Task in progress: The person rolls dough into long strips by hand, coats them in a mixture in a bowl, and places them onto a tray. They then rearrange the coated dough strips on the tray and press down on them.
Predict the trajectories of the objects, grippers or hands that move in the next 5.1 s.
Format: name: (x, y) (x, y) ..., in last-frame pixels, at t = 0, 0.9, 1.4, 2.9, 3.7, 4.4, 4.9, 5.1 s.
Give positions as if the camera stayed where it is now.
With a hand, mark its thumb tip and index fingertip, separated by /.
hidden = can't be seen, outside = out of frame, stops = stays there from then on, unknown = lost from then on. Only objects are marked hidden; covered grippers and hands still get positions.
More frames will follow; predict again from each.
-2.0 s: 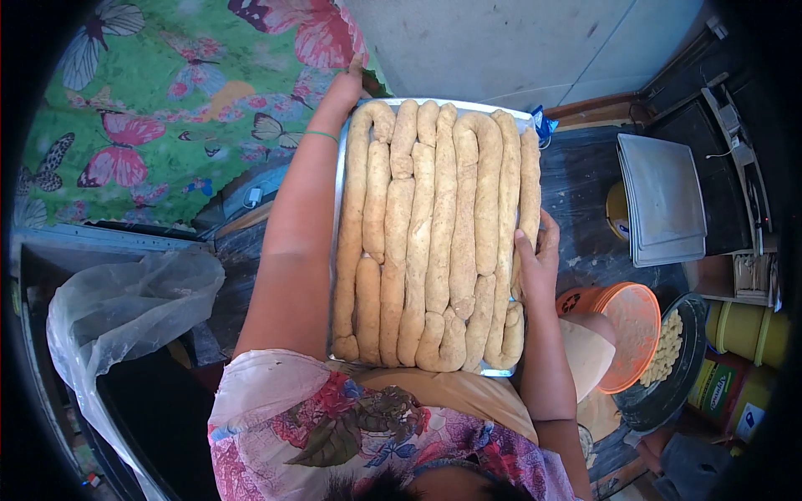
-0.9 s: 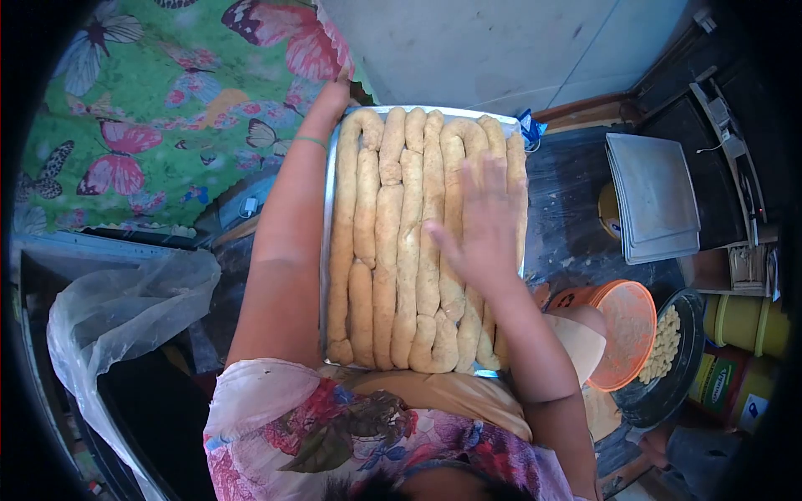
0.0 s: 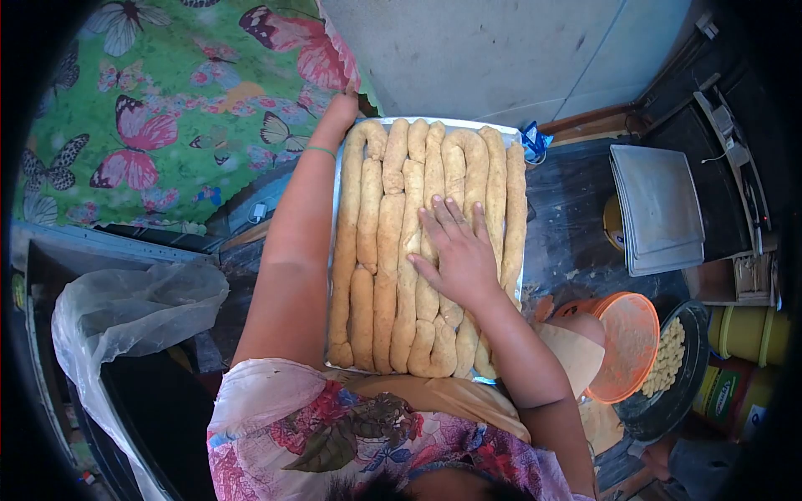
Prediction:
green butterfly-print curtain: (194, 110) (195, 111) (190, 114) (194, 124) (194, 127) (194, 128) (195, 128) (199, 121)

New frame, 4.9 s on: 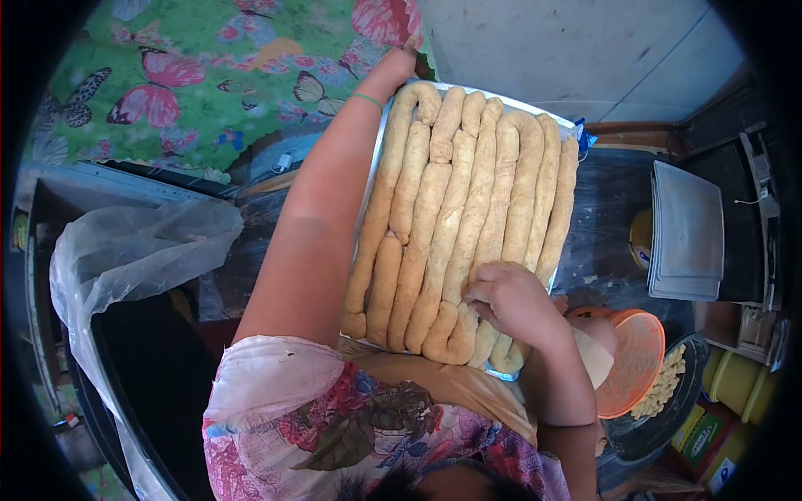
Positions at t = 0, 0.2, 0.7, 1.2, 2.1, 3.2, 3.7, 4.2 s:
green butterfly-print curtain: (228, 68) (233, 60) (235, 51) (237, 49) (236, 51) (232, 58) (233, 52) (234, 48)
left hand: (410, 45)/(414, 52) (412, 49)/(410, 40) (410, 53)/(409, 42) (409, 52)/(411, 50) (409, 50)/(410, 59) (411, 51)/(412, 57) (408, 52)/(408, 51) (417, 54)/(423, 74)
right hand: (478, 306)/(476, 299) (479, 296)/(483, 289) (498, 258)/(502, 265) (576, 217)/(599, 189) unknown

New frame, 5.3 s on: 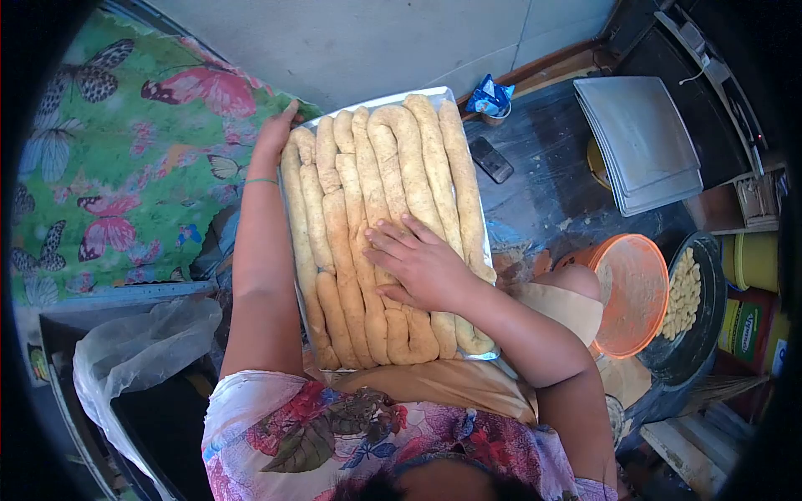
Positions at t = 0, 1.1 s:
green butterfly-print curtain: (148, 173) (132, 183)

